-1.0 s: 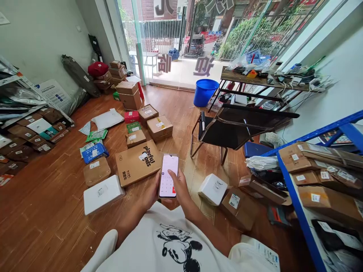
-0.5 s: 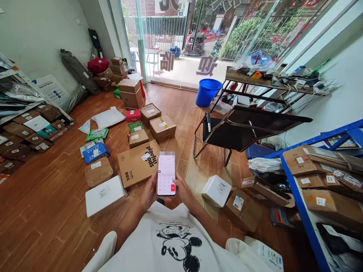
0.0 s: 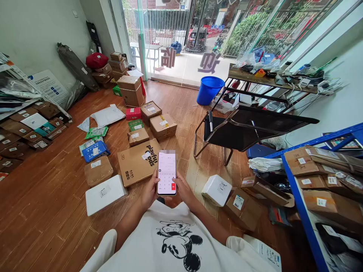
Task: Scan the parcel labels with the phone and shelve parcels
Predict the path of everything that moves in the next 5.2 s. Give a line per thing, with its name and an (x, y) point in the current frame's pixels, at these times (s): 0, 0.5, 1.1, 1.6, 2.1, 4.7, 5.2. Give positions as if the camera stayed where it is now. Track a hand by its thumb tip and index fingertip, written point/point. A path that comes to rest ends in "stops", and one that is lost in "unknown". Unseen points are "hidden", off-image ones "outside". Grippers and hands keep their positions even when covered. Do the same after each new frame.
smartphone: (167, 173) (165, 171) (163, 163) (170, 152) (191, 126) hidden (189, 64)
left hand: (162, 178)/(160, 164) (165, 176)/(160, 163) (159, 175)/(159, 158) (167, 160)/(165, 148) (192, 129)/(183, 125) unknown
right hand: (171, 179)/(167, 170) (167, 184)/(164, 168) (167, 169)/(164, 162) (174, 151)/(169, 151) (198, 129)/(191, 125) unknown

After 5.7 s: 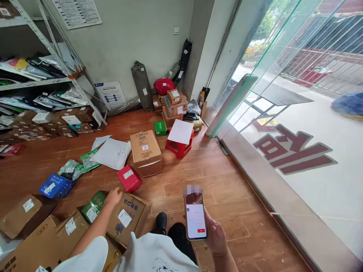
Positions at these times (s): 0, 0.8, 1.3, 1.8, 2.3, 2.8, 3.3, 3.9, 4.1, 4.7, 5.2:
smartphone: (196, 215) (184, 140) (178, 143) (173, 146) (168, 148) (168, 150) (163, 151) (161, 150) (161, 150) (161, 148) (162, 146)
large AUX cardboard box with white strap: (146, 153) (143, 154) (143, 154) (146, 152) (139, 157) (134, 155) (131, 152) (131, 152) (131, 152) (131, 152) (129, 154)
left hand: (131, 181)/(129, 178) (149, 141)/(144, 142) (149, 142)/(146, 139) (162, 144)/(155, 138) (147, 147)/(141, 143) (143, 144)/(136, 144) (136, 143)/(128, 146) (136, 142)/(128, 145) (135, 142)/(131, 148) (135, 142)/(127, 147) (133, 145)/(125, 146)
right hand: (211, 215)/(196, 205) (185, 136)/(180, 140) unknown

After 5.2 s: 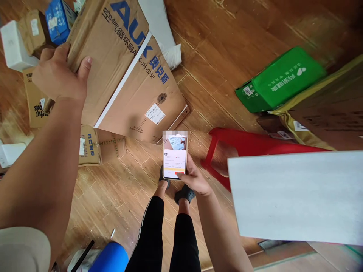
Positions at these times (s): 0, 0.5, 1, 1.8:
smartphone: (175, 156) (185, 150) (185, 154) (213, 202)
left hand: (96, 66)/(67, 45) (90, 63)/(63, 43) (93, 70)/(65, 49) (99, 76)/(73, 56)
right hand: (176, 173)/(178, 150) (184, 168)/(187, 145) (184, 176)/(189, 150) (211, 233)/(218, 192)

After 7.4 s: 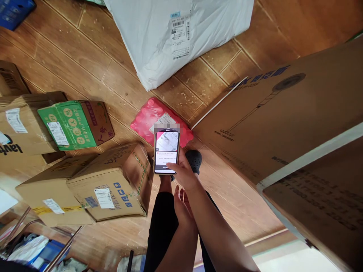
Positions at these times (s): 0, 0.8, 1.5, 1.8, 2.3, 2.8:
right hand: (165, 160)/(169, 144) (162, 173)/(169, 146) (162, 171)/(168, 147) (162, 172)/(168, 146) (163, 173)/(168, 146) (167, 171)/(168, 146)

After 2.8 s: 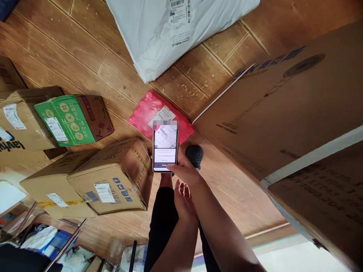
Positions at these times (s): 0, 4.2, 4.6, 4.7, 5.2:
smartphone: (165, 147) hidden outside outside (172, 5)

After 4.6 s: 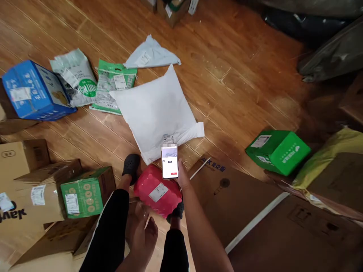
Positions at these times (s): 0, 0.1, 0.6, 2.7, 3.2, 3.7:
smartphone: (170, 161) (168, 161) (170, 158) (101, 111) (110, 32) (132, 46)
right hand: (179, 157)/(169, 157) (178, 157)/(169, 157) (179, 155)/(170, 155) (99, 115)/(111, 108) (114, 23)/(112, 33) (138, 41)/(133, 43)

